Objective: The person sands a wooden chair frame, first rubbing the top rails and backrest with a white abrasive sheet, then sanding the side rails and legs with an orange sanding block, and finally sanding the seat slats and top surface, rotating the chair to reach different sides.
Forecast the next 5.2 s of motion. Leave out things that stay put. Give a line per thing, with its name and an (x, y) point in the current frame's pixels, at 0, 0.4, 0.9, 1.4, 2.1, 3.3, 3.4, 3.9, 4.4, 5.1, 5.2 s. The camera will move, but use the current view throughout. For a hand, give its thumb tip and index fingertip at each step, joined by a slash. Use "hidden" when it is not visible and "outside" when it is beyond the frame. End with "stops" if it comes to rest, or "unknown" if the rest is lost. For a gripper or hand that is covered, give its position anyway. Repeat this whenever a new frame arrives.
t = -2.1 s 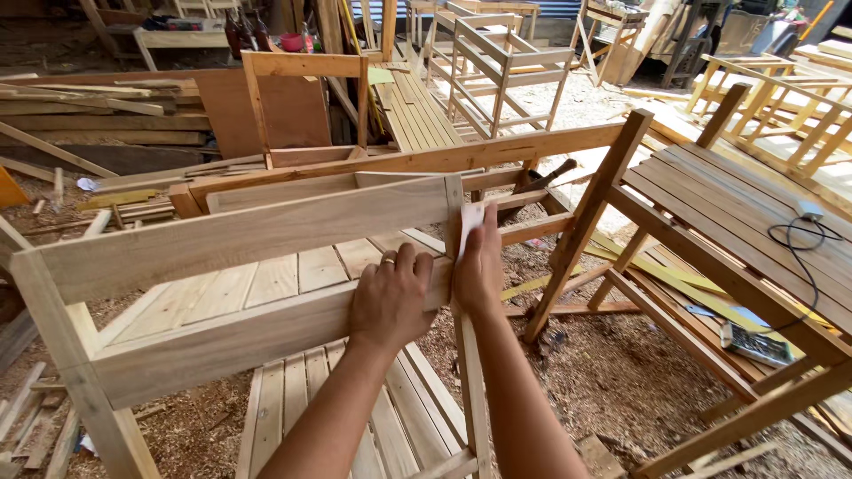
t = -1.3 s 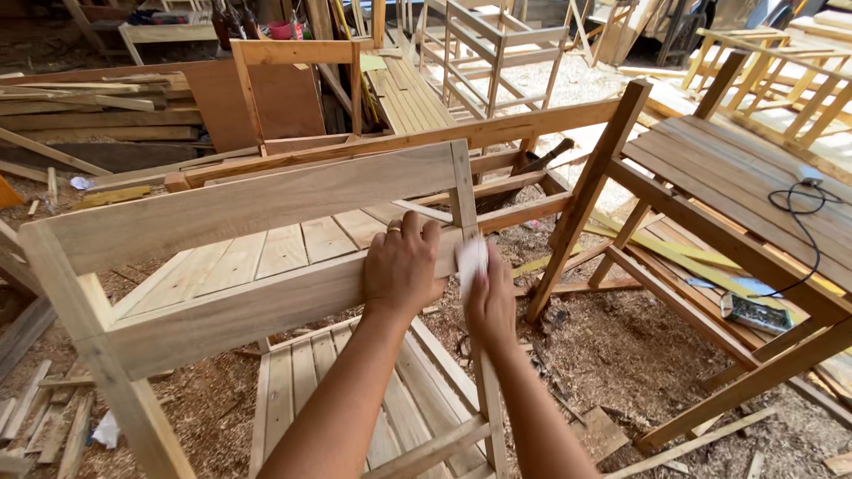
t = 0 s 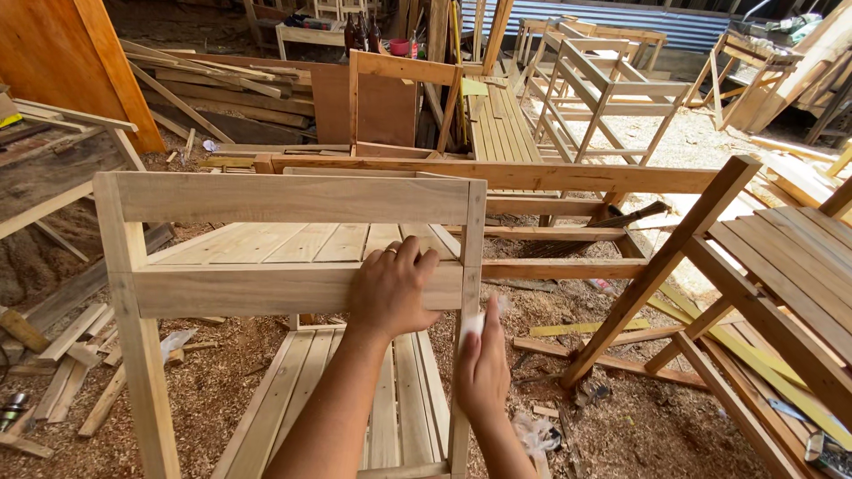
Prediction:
white and orange sandpaper sheet: (474, 325) (482, 183) (474, 271) (470, 415) (470, 419) (479, 165) (483, 184) (476, 303) (467, 391) (474, 304) (466, 398)
left hand: (434, 313)/(430, 261) (438, 316)/(434, 267) (441, 311)/(428, 266) (441, 314)/(431, 264) (440, 314)/(431, 261) (438, 319)/(425, 270) (440, 315)/(427, 269) (436, 311)/(430, 262) (435, 309)/(429, 261) (427, 341)/(430, 299) (423, 390)/(420, 351)
right hand: (474, 329)/(500, 291) (487, 195)/(512, 165) (474, 273)/(512, 236) (479, 404)/(499, 368) (477, 416)/(492, 380) (487, 175)/(507, 152) (489, 190)/(513, 162) (477, 307)/(500, 273) (469, 402)/(487, 370) (474, 314)/(506, 282) (466, 405)/(488, 373)

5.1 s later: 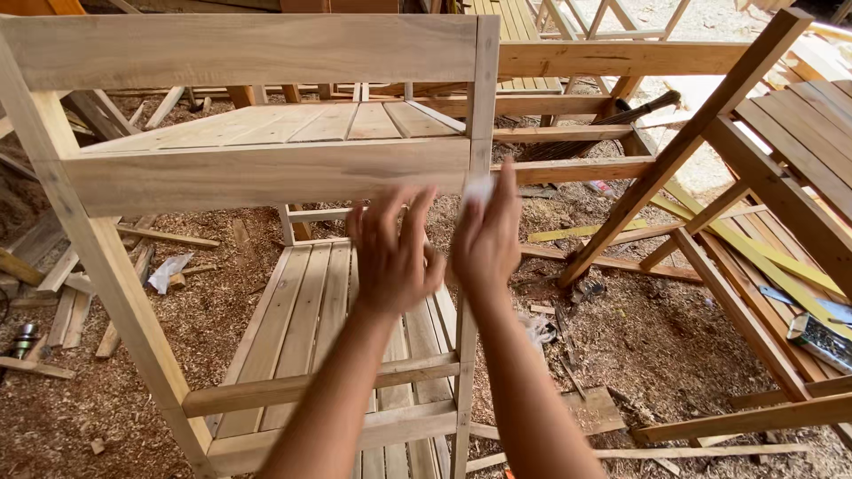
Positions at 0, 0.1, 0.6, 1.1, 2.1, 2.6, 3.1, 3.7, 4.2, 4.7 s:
white and orange sandpaper sheet: (477, 193) (470, 295) (469, 209) (480, 234) (494, 311) (494, 338) (446, 210) (468, 231) (461, 231) (460, 215)
left hand: (427, 236)/(427, 186) (425, 288)/(419, 249) (429, 311)/(417, 285) (430, 311)/(422, 287) (439, 315)/(432, 292) (449, 294)/(441, 272) (455, 201)/(456, 176) (476, 231)/(465, 197) (466, 236)/(456, 200) (466, 235)/(459, 209)
right hand: (478, 203)/(512, 167) (470, 301)/(492, 269) (480, 166)/(476, 166) (468, 226)/(488, 202) (483, 296)/(472, 300) (495, 355)/(483, 352) (505, 249)/(479, 263) (483, 266)/(463, 271) (485, 271)/(457, 274) (484, 273)/(463, 280)

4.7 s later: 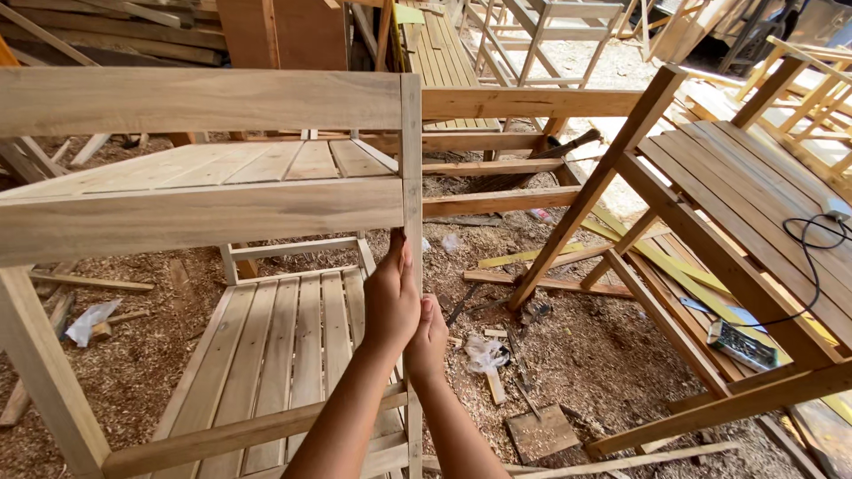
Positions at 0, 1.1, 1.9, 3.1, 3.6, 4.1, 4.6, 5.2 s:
white and orange sandpaper sheet: (401, 247) (409, 309) (411, 356) (395, 348) (391, 294) (388, 344) (392, 368) (393, 267)
left hand: (407, 266)/(400, 241) (423, 309)/(409, 271) (408, 353)/(399, 333) (401, 348)/(407, 356) (401, 340)/(405, 375) (399, 355)/(398, 358) (405, 358)/(404, 345) (401, 314)/(407, 312)
right hand: (427, 302)/(408, 310) (461, 296)/(435, 295) (428, 345)/(401, 346) (411, 364)/(395, 354) (426, 359)/(400, 353) (417, 358)/(394, 351) stops

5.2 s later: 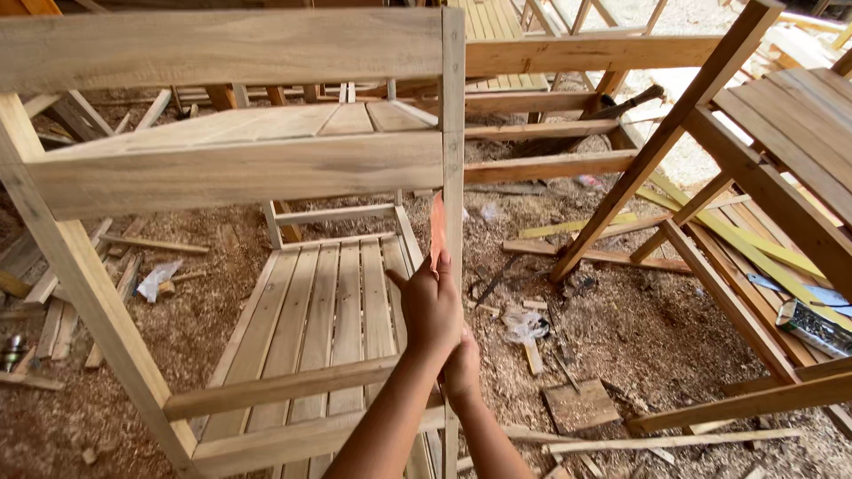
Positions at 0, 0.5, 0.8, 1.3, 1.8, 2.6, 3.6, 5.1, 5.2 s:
white and orange sandpaper sheet: (437, 232) (433, 261) (425, 229) (427, 251) (425, 255) (423, 229) (397, 246) (323, 138) (188, 169)
left hand: (445, 279)/(451, 278) (442, 267)/(445, 251) (435, 243)/(440, 222) (441, 250)/(452, 228) (439, 257)/(438, 232) (438, 234)/(443, 205) (408, 267)/(402, 233) (160, 246)/(234, 250) (202, 242)/(247, 271)
right hand: (463, 330)/(441, 316) (462, 324)/(442, 309) (463, 321)/(442, 308) (462, 327)/(440, 316) (471, 307)/(474, 292) (464, 270)/(442, 265) (465, 255)/(446, 252) (315, 170)/(304, 135) (206, 188)/(172, 149)

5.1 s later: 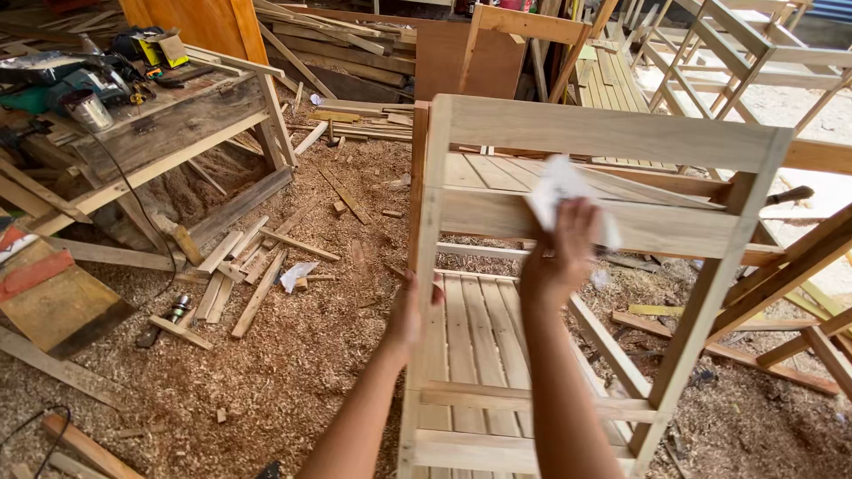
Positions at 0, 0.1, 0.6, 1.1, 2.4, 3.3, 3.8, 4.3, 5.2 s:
white and orange sandpaper sheet: (570, 202) (456, 207) (452, 167) (454, 176) (450, 178) (460, 148) (533, 127) (676, 132) (481, 147)
left hand: (409, 260)/(445, 274) (429, 263)/(439, 293) (429, 277)/(472, 291) (436, 219)/(472, 234) (448, 235)/(463, 236) (450, 230)/(486, 247) (459, 246)/(464, 278) (447, 170)/(431, 143) (422, 161)/(418, 154)
right hand: (549, 225)/(558, 198) (461, 223)/(455, 192) (455, 182)/(446, 149) (451, 198)/(452, 155) (441, 205)/(449, 161) (455, 181)/(465, 141) (532, 161)/(529, 113) (632, 171)/(635, 117) (505, 179)/(481, 148)

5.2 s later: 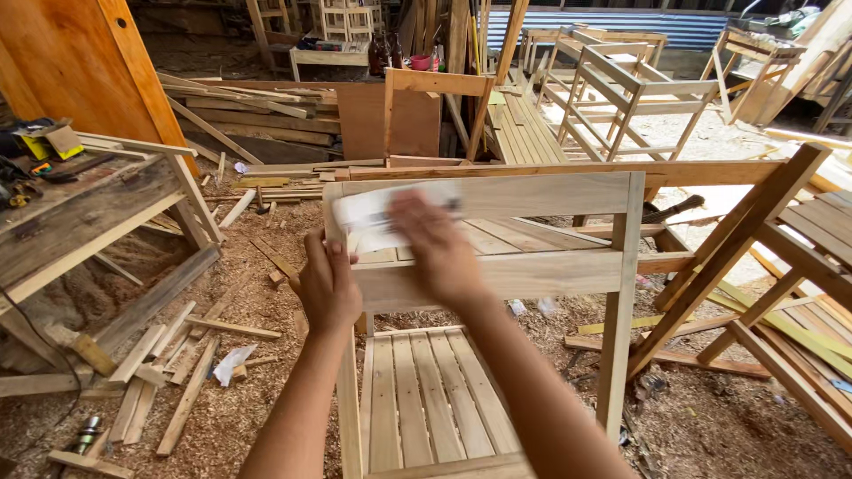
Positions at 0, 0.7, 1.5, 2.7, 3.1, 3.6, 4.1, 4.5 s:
white and orange sandpaper sheet: (394, 216) (424, 212) (633, 184) (383, 315) (389, 322) (391, 338) (391, 425) (388, 443)
left hand: (334, 240)/(332, 230) (337, 239)/(338, 234) (333, 241)/(342, 239) (361, 305)/(361, 290) (365, 312)/(368, 300) (365, 314)/(374, 318) stops
right hand: (423, 242)/(393, 217) (451, 233)/(424, 216) (631, 209)/(632, 190) (378, 350)/(381, 324) (384, 331)/(381, 331) (387, 334)/(390, 315) (386, 392)/(385, 393) (380, 421)/(387, 398)

